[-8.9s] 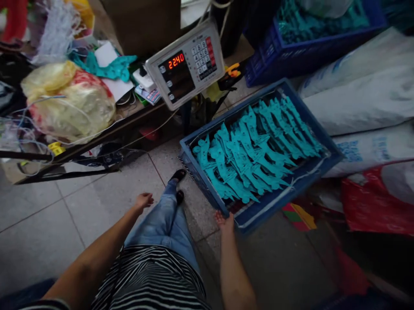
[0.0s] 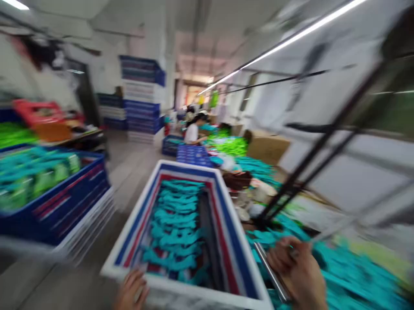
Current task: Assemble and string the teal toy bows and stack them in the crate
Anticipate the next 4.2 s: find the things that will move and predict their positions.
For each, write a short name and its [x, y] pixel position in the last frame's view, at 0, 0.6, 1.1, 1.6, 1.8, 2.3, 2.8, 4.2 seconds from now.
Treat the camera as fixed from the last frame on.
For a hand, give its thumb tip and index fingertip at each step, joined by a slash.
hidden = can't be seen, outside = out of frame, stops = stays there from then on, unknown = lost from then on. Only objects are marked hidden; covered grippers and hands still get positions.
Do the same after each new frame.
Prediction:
metal hook rod with T-handle: [340, 224] [127, 187] [114, 200] [122, 177] [128, 167] [125, 159] [122, 160] [128, 171]
right hand: [293, 236]/[276, 245] [122, 215]/[128, 220] [111, 201]/[110, 203] [121, 178]/[124, 178] [131, 167]/[136, 167] [134, 154]/[135, 156] [124, 155]/[124, 160] [137, 159]/[136, 160]

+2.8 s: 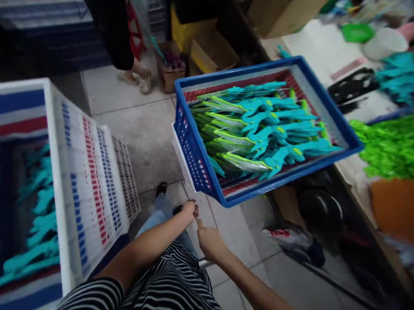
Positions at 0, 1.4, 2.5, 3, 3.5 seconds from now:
metal hook rod with T-handle: [197, 219] [173, 206] [176, 246] outside outside
blue crate of teal and green toy bows: [256, 133] [256, 133] [256, 133] [247, 202] [287, 286]
white perforated plastic crate: [183, 164] [183, 164] [183, 164] [197, 204] [217, 229]
right hand: [202, 235]/[198, 224] [167, 246]/[172, 243] [168, 308]/outside outside outside

